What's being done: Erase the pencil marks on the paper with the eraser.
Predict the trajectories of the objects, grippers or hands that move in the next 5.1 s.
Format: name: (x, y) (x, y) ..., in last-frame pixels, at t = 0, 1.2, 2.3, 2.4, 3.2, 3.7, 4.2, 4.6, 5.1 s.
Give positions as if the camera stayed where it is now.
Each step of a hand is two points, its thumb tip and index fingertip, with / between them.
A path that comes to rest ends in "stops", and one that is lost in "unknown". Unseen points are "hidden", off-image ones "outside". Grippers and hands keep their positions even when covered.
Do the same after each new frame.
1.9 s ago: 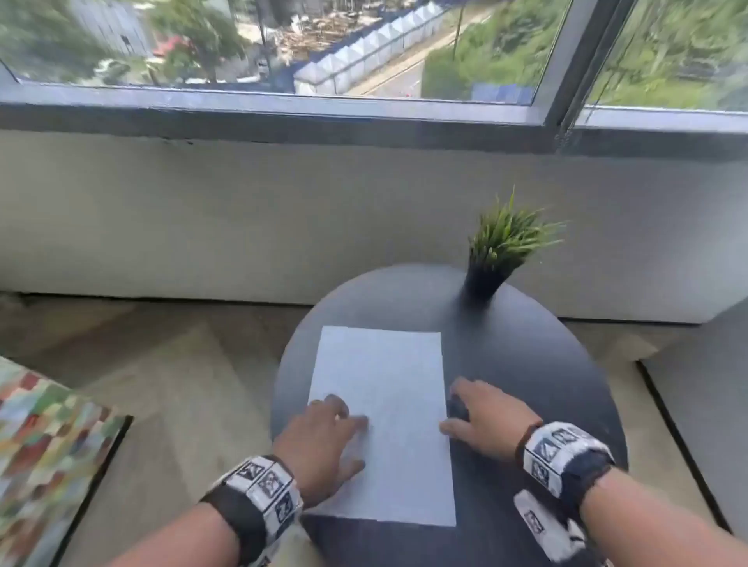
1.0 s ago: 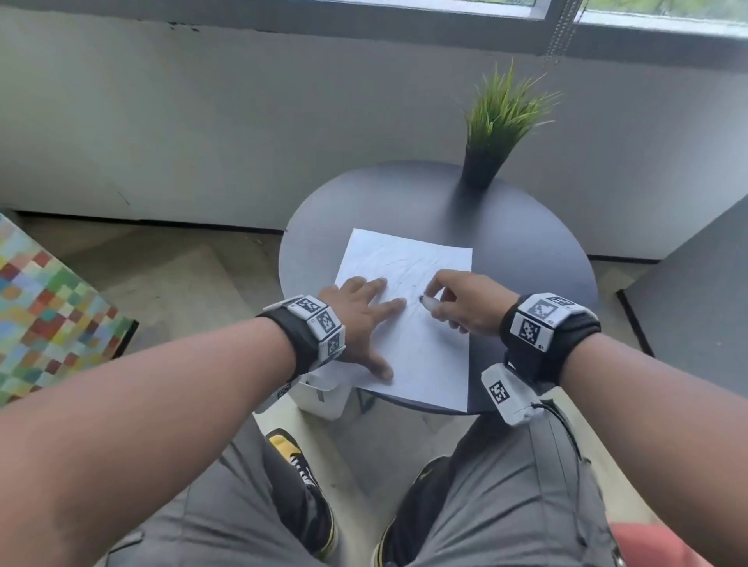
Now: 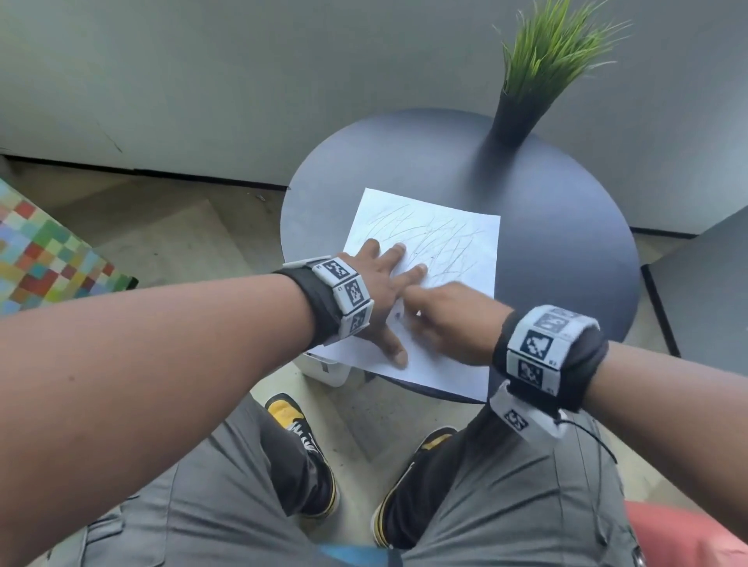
small white eraser: (401, 313) (416, 325) (440, 304) (414, 353) (431, 306) (451, 288) (455, 293) (449, 309) (457, 314)
left hand: (406, 362)/(422, 263) (406, 361)/(426, 263) (413, 367)/(431, 264) (411, 368)/(432, 265) (408, 376)/(440, 275) (403, 378)/(438, 275) (428, 374)/(439, 276) (432, 377)/(440, 271) (432, 377)/(448, 275)
right hand: (410, 314)/(414, 314) (424, 317)/(431, 316) (437, 304)/(447, 300) (425, 339)/(429, 333) (447, 313)/(445, 302) (456, 290)/(465, 287) (457, 293)/(470, 295) (450, 316)/(459, 304) (457, 315)/(469, 311)

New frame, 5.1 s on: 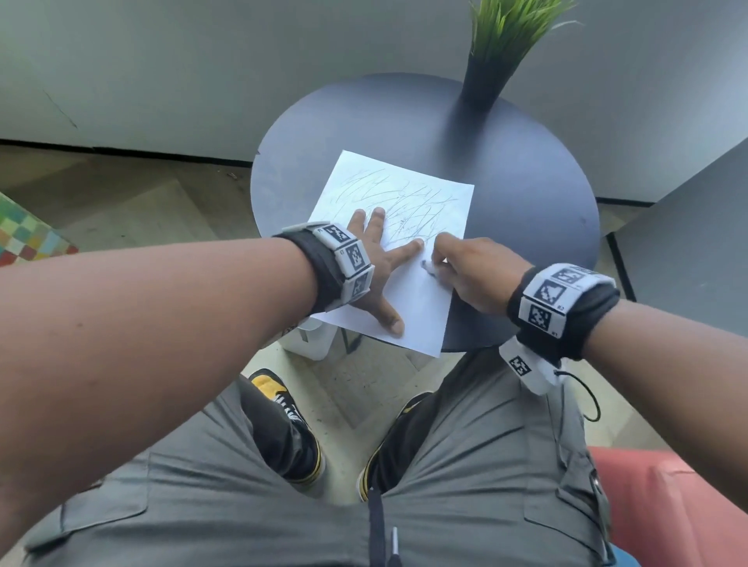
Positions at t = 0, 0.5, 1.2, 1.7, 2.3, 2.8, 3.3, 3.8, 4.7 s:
white paper sheet with pencil scribbles: (389, 248) (389, 248) (373, 281) (365, 287) (365, 287) (365, 287) (365, 287) (373, 279) (375, 279)
small white eraser: (428, 268) (409, 306) (439, 251) (403, 267) (396, 283) (416, 253) (431, 251) (433, 247) (401, 257)
left hand: (405, 329)/(419, 233) (404, 335)/(420, 234) (414, 311)/(404, 260) (398, 325)/(411, 227) (404, 324)/(413, 223) (402, 322)/(422, 227) (404, 321)/(422, 225) (398, 320)/(403, 229) (398, 320)/(404, 226)
right hand: (428, 268)/(440, 265) (418, 313)/(417, 301) (438, 248)/(446, 251) (407, 265)/(413, 262) (409, 284)/(410, 277) (423, 258)/(431, 255) (433, 251)/(443, 248) (432, 243)/(448, 246) (404, 257)/(413, 253)

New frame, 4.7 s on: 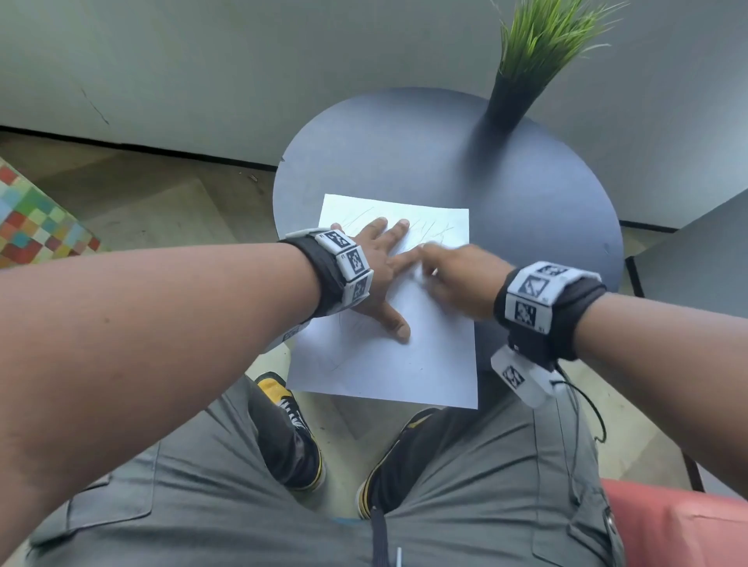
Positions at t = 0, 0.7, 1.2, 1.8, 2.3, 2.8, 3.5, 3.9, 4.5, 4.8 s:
white paper sheet with pencil scribbles: (389, 293) (389, 293) (400, 287) (403, 285) (402, 286) (403, 286) (403, 286) (421, 269) stops
small white eraser: (418, 272) (428, 268) (409, 300) (404, 321) (409, 276) (427, 260) (412, 271) (446, 261) (430, 273) (418, 284)
left hand: (412, 337)/(423, 241) (411, 339)/(423, 242) (399, 344)/(412, 245) (405, 345)/(415, 243) (411, 346)/(415, 243) (411, 346)/(416, 243) (407, 345)/(414, 244) (410, 332)/(415, 249) (402, 349)/(415, 248) (404, 349)/(414, 248)
right hand: (421, 273)/(430, 270) (427, 263)/(438, 262) (409, 294)/(422, 290) (409, 324)/(417, 318) (416, 275)/(420, 267) (428, 259)/(440, 253) (423, 280)/(423, 266) (442, 257)/(459, 258) (433, 275)/(436, 277) (413, 282)/(434, 275)

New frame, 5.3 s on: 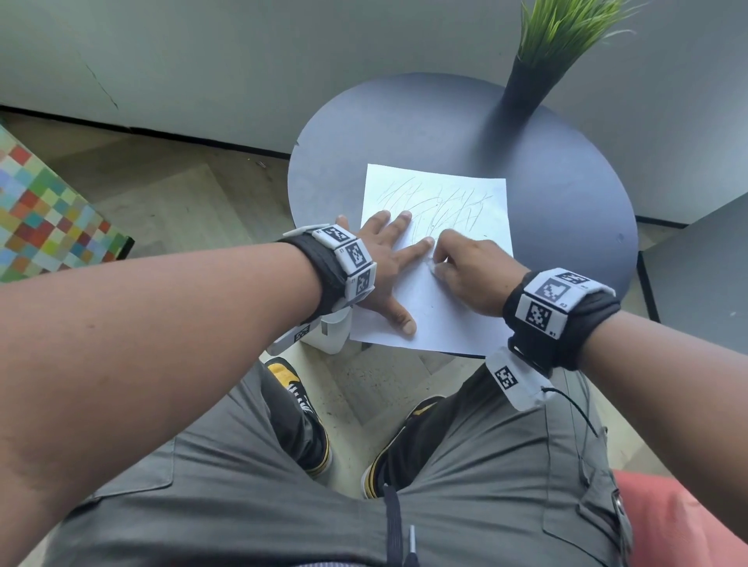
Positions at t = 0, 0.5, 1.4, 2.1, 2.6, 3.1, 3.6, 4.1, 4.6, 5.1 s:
white paper sheet with pencil scribbles: (436, 254) (436, 254) (436, 254) (449, 250) (447, 248) (455, 237) (460, 241) stops
small white eraser: (432, 267) (436, 266) (443, 277) (467, 259) (424, 278) (412, 273) (414, 261) (404, 283) (405, 287) (428, 259)
left hand: (418, 333)/(429, 234) (419, 333)/(430, 234) (417, 332)/(431, 234) (407, 320)/(407, 234) (412, 321)/(405, 232) (404, 319)/(404, 230) (401, 320)/(408, 230) (399, 321)/(410, 230) (400, 321)/(413, 232) (399, 322)/(419, 236)
right hand: (435, 261)/(440, 263) (439, 264)/(436, 261) (447, 280)/(445, 278) (463, 256)/(471, 259) (422, 276)/(428, 273) (409, 271)/(414, 268) (412, 258)/(418, 256) (403, 278)/(398, 274) (406, 285)/(402, 280) (426, 255)/(430, 253)

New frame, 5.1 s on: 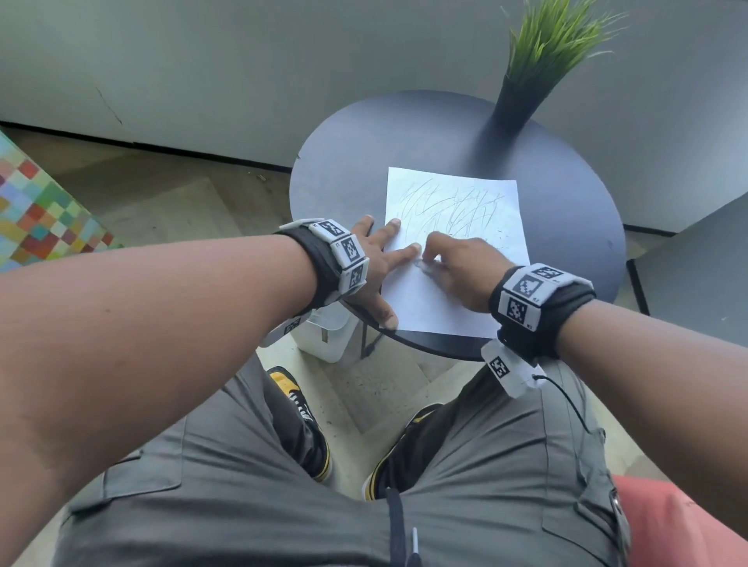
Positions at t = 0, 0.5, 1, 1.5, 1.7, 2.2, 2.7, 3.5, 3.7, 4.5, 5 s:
white paper sheet with pencil scribbles: (456, 248) (456, 248) (456, 248) (456, 248) (456, 248) (456, 248) (456, 248) (460, 289) (464, 289) stops
small white eraser: (425, 265) (412, 301) (431, 272) (438, 279) (424, 307) (436, 295) (448, 282) (446, 266) (436, 262) (405, 266) (396, 282)
left hand: (398, 327)/(416, 244) (398, 327)/(421, 245) (402, 327)/(425, 246) (412, 325)/(429, 245) (412, 324)/(429, 245) (412, 325)/(430, 246) (412, 327)/(430, 247) (400, 316)/(399, 240) (403, 316)/(407, 231) stops
right hand: (423, 262)/(427, 260) (410, 296)/(410, 292) (429, 267)/(439, 269) (436, 277)/(441, 275) (428, 301)/(433, 299) (426, 321)/(430, 321) (451, 284)/(459, 282) (442, 263)/(451, 263) (432, 257)/(440, 255) (417, 266)/(407, 266) (403, 284)/(399, 285)

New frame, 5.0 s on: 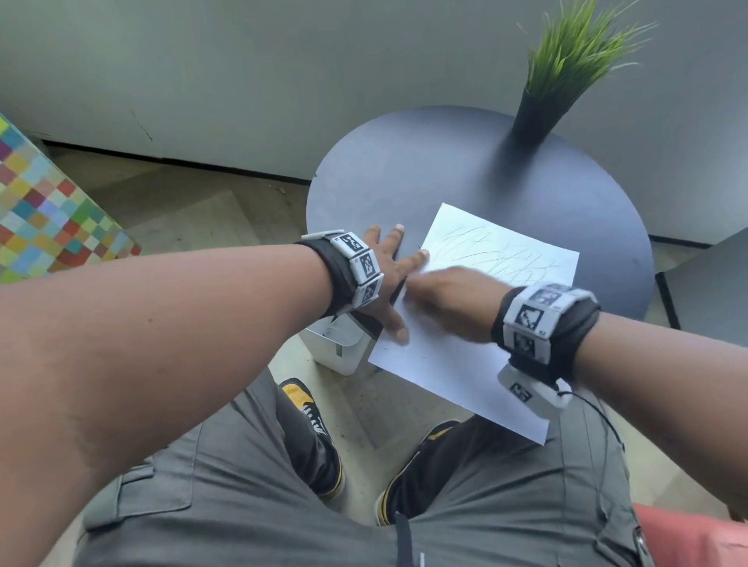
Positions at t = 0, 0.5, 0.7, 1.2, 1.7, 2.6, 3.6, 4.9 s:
small white eraser: (410, 302) (431, 270) (420, 286) (422, 295) (451, 271) (432, 303) (451, 285) (452, 302)
left hand: (409, 338)/(424, 247) (410, 337)/(423, 249) (409, 336)/(427, 247) (405, 338)/(427, 246) (407, 341)/(431, 246) (407, 345)/(429, 246) (414, 350)/(436, 257) (418, 350)/(450, 262)
right hand: (417, 305)/(413, 305) (441, 268)/(436, 266) (427, 288)/(423, 287) (433, 293)/(428, 285) (448, 270)/(458, 268) (436, 304)/(438, 302) (455, 285)/(457, 280) (459, 305)/(459, 301)

